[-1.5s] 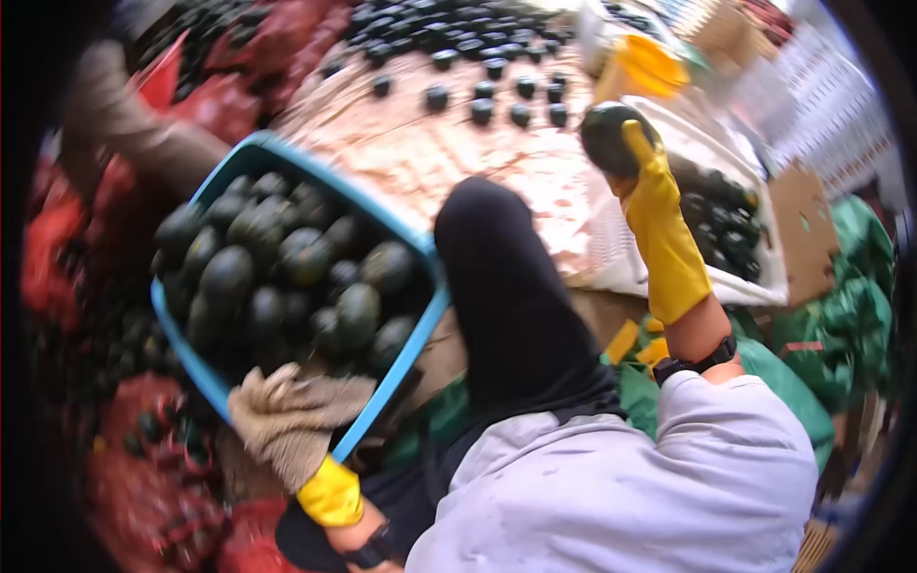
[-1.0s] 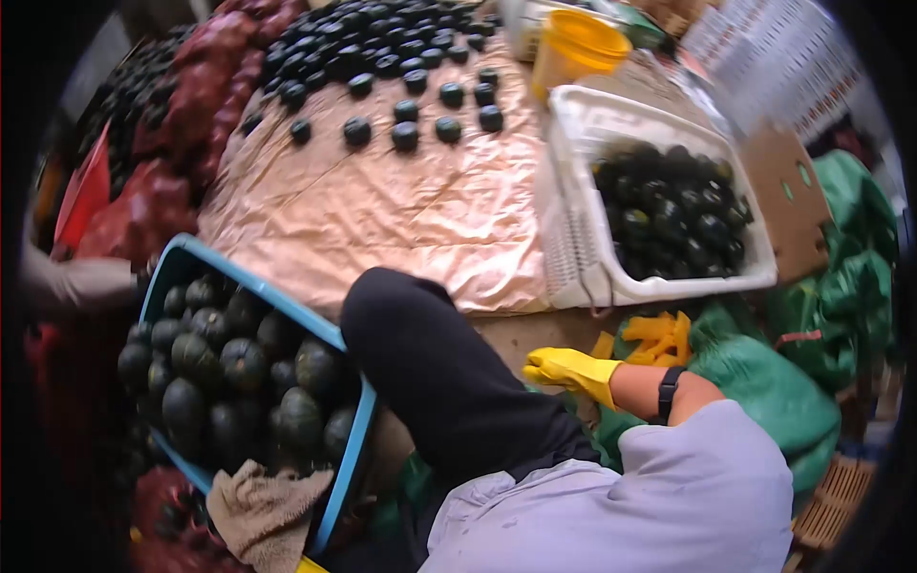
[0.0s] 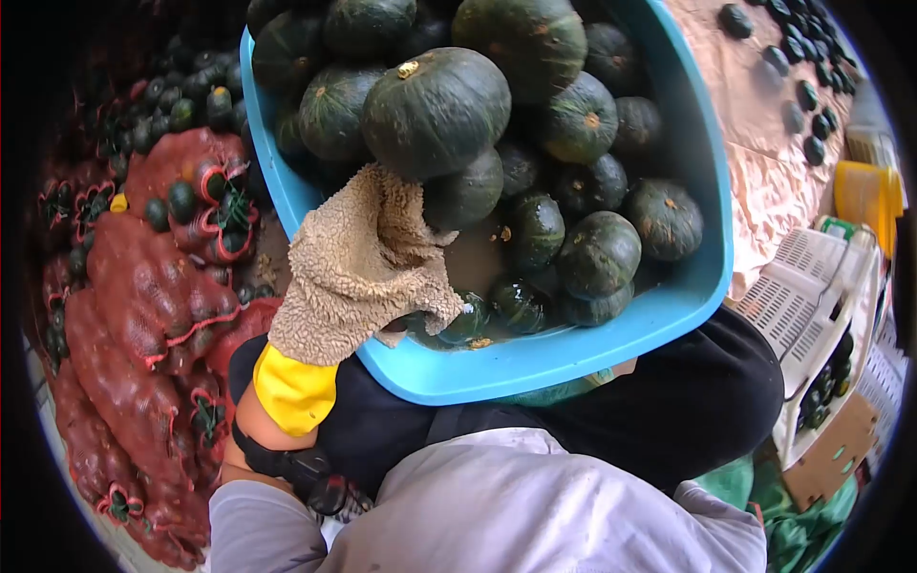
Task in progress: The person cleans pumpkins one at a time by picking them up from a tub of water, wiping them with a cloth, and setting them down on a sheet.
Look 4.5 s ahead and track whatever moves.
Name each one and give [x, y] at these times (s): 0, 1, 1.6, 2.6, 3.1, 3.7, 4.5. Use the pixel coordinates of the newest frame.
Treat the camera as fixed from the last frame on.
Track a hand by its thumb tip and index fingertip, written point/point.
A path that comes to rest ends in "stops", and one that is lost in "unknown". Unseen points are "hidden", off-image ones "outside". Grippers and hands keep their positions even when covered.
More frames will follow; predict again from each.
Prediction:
beige cloth: [365, 265] [375, 324] [394, 326] [348, 431] [346, 405] [360, 381] [378, 357]
dark green pumpkin: hidden hidden [493, 284] [411, 450] [411, 347] [419, 370] [420, 318]
left hand: [446, 260]/[413, 174] [414, 324]/[374, 266] [439, 328]/[424, 312] [439, 445]/[393, 435] [460, 416]/[357, 358] [456, 383]/[369, 322] [451, 331]/[397, 287]
right hand: [714, 352]/[710, 347] [515, 283]/[515, 241] [500, 327]/[482, 252] [405, 464]/[381, 420] [402, 327]/[422, 270] [410, 363]/[407, 295] [406, 357]/[441, 268]

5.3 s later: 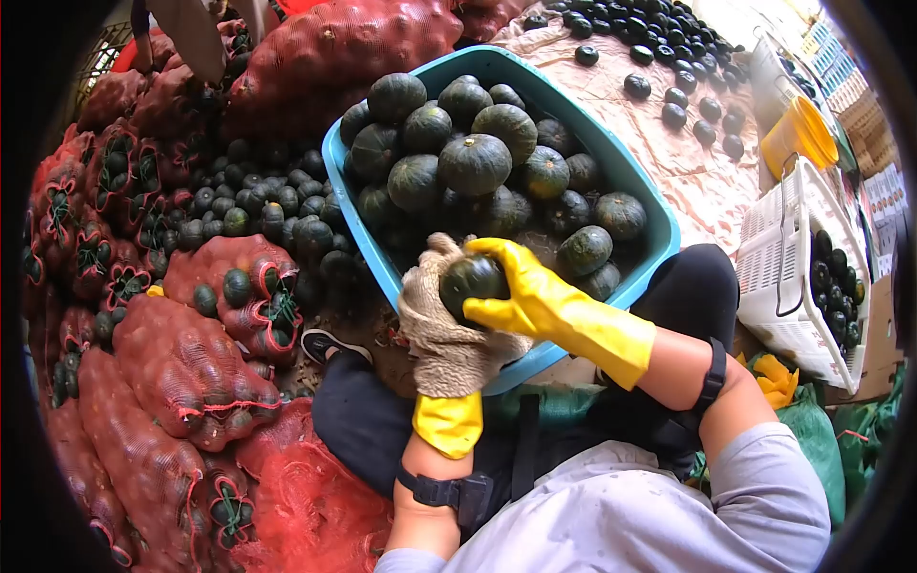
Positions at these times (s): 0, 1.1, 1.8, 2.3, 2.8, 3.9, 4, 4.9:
beige cloth: [447, 327] [469, 308] [438, 321] [456, 325] [463, 315] [461, 328] [459, 321] [467, 326]
dark green pumpkin: [473, 286] [497, 269] [617, 159] hidden hidden hidden hidden hidden
dark green pumpkin: hidden hidden [532, 293] [514, 274] [494, 299] [485, 281] [487, 288] [498, 285]
left hand: [518, 300]/[472, 251] [484, 267]/[449, 242] [436, 262]/[450, 246] [498, 289]/[473, 260] [479, 290]/[486, 256] [529, 298]/[475, 261] [531, 304]/[479, 255] [533, 302]/[484, 257]
right hand: [464, 312]/[472, 252] [503, 244]/[469, 251] [626, 164]/[584, 163] [505, 257]/[509, 243] [480, 309]/[488, 260] [481, 286]/[499, 254] [484, 307]/[486, 249] [491, 308]/[504, 247]

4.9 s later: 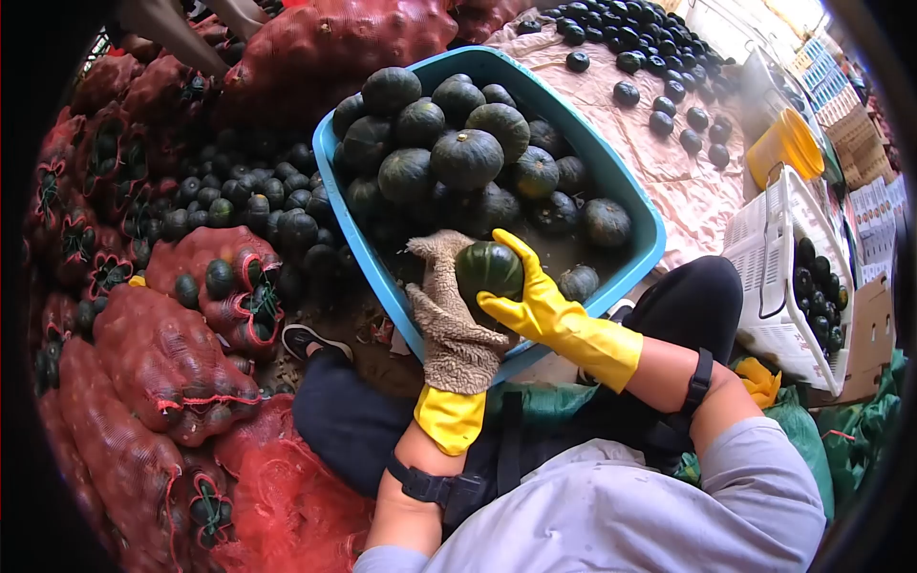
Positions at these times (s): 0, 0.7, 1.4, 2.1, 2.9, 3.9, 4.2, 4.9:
beige cloth: [456, 318] [446, 313] [452, 316] [451, 315] [451, 312] [461, 317] [460, 313] [434, 325]
dark green pumpkin: [489, 275] [515, 262] [722, 189] [723, 178] hidden hidden hidden hidden
dark green pumpkin: hidden hidden [520, 278] [520, 278] [520, 278] [486, 295] [483, 294] [466, 300]
left hand: [521, 295]/[474, 249] [425, 249]/[450, 247] [421, 255]/[452, 248] [441, 258]/[460, 253] [467, 270]/[459, 254] [508, 279]/[503, 252] [527, 267]/[508, 242] [496, 291]/[466, 265]
right hand: [479, 301]/[493, 242] [504, 255]/[507, 245] [731, 163]/[712, 169] [728, 171]/[716, 167] [499, 265]/[514, 241] [468, 289]/[475, 258] [465, 292]/[458, 259] [466, 306]/[466, 266]

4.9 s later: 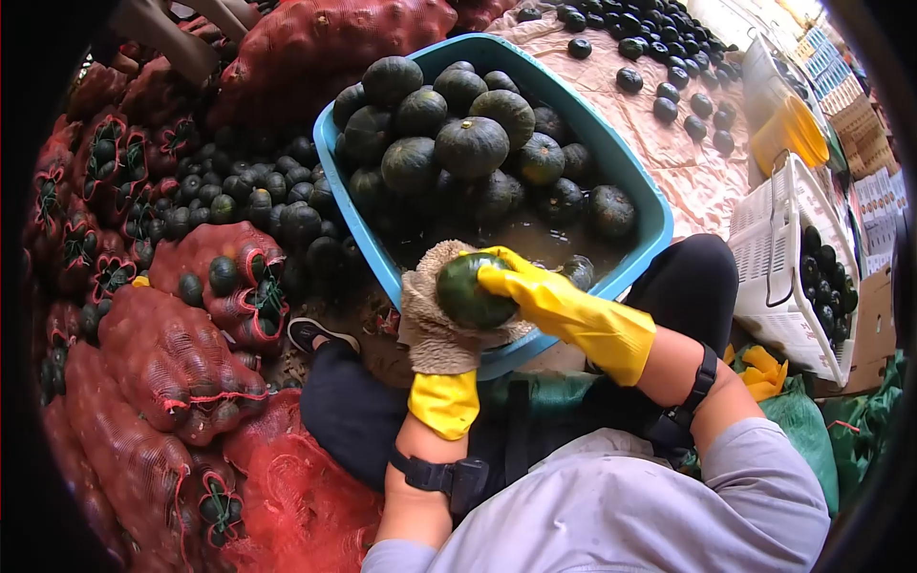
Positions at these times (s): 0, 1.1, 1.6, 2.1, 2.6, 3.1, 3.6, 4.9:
beige cloth: [441, 315] [429, 310] [462, 304] [463, 308] [463, 295] [471, 299] [455, 308] [450, 301]
dark green pumpkin: [474, 289] [467, 279] [666, 213] [785, 174] hidden hidden hidden hidden
dark green pumpkin: [576, 272] [576, 272] [576, 272] [576, 272] [530, 255] [517, 266] [497, 284] [490, 265]
left hand: [504, 279]/[473, 254] [434, 245]/[455, 230] [449, 245]/[474, 232] [437, 245]/[465, 238] [472, 245]/[475, 251] [477, 280]/[451, 261] [503, 288]/[452, 230] [501, 284]/[465, 235]
right hand: [475, 295]/[473, 255] [471, 312]/[479, 258] [507, 282]/[495, 247] [785, 160]/[777, 149] [551, 299]/[551, 276] [513, 236]/[507, 208] [495, 264]/[483, 232] [493, 293]/[489, 245]

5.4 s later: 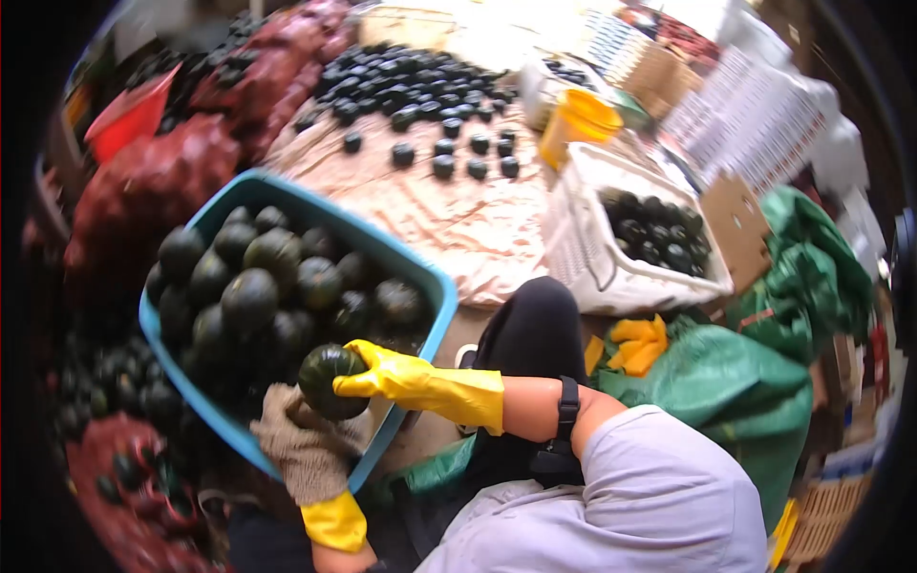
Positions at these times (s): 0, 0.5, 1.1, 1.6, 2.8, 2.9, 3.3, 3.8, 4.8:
beige cloth: [304, 444] [305, 437] [320, 424] [320, 423] [312, 442] [289, 434] [303, 446] stops
dark green pumpkin: [398, 304] [391, 297] [391, 337] [362, 382] [337, 372] [334, 392] [317, 387] [316, 395] [323, 393]
left hand: [314, 401]/[299, 385] [279, 397]/[284, 378] [349, 429]/[320, 393] [345, 411]/[335, 386] [344, 410]/[287, 370] [330, 406]/[276, 369] [336, 404]/[284, 381] [320, 398]/[286, 387] [332, 414]/[278, 393]
right hand: [343, 375]/[344, 339] [376, 299]/[370, 264] [381, 366]/[361, 331] [344, 399]/[339, 375] [306, 403]/[297, 362] [305, 398]/[293, 368] [304, 379]/[296, 350] [305, 393]/[303, 376] [315, 426]/[298, 371]

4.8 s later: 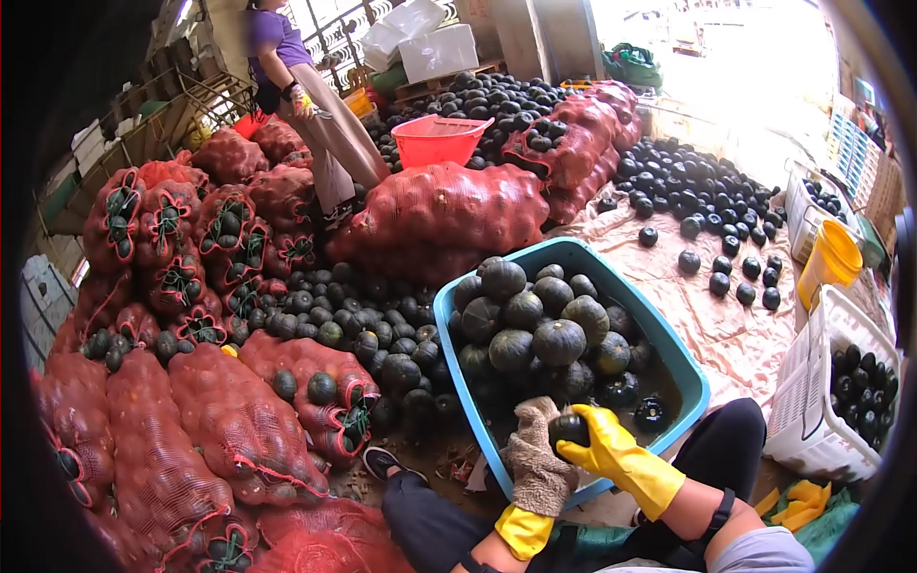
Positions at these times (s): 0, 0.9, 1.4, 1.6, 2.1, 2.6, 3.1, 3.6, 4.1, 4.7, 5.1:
dark green pumpkin: [570, 434] [570, 423] [582, 430] [634, 403] hidden hidden hidden hidden hidden hidden hidden
dark green pumpkin: [651, 414] [651, 414] [651, 414] [649, 414] [646, 413] [582, 436] [576, 408] [564, 439] [560, 428] [616, 345] hidden
left hand: [580, 449]/[552, 414] [587, 436]/[555, 399] [577, 436]/[556, 417] [539, 414]/[547, 414] [555, 450]/[545, 424] [585, 437]/[572, 419] [580, 440]/[571, 408] [593, 447]/[577, 417] [579, 442]/[553, 407] [557, 441]/[548, 431] [547, 437]/[539, 418]
right hand: [558, 452]/[572, 407] [562, 429]/[582, 395] [612, 398]/[571, 408] [675, 374]/[633, 377] [633, 434]/[639, 410] [583, 453]/[572, 414] [557, 427]/[570, 393] [568, 421]/[565, 401] [559, 447]/[561, 409] [621, 370]/[609, 356] [540, 358]/[548, 321]

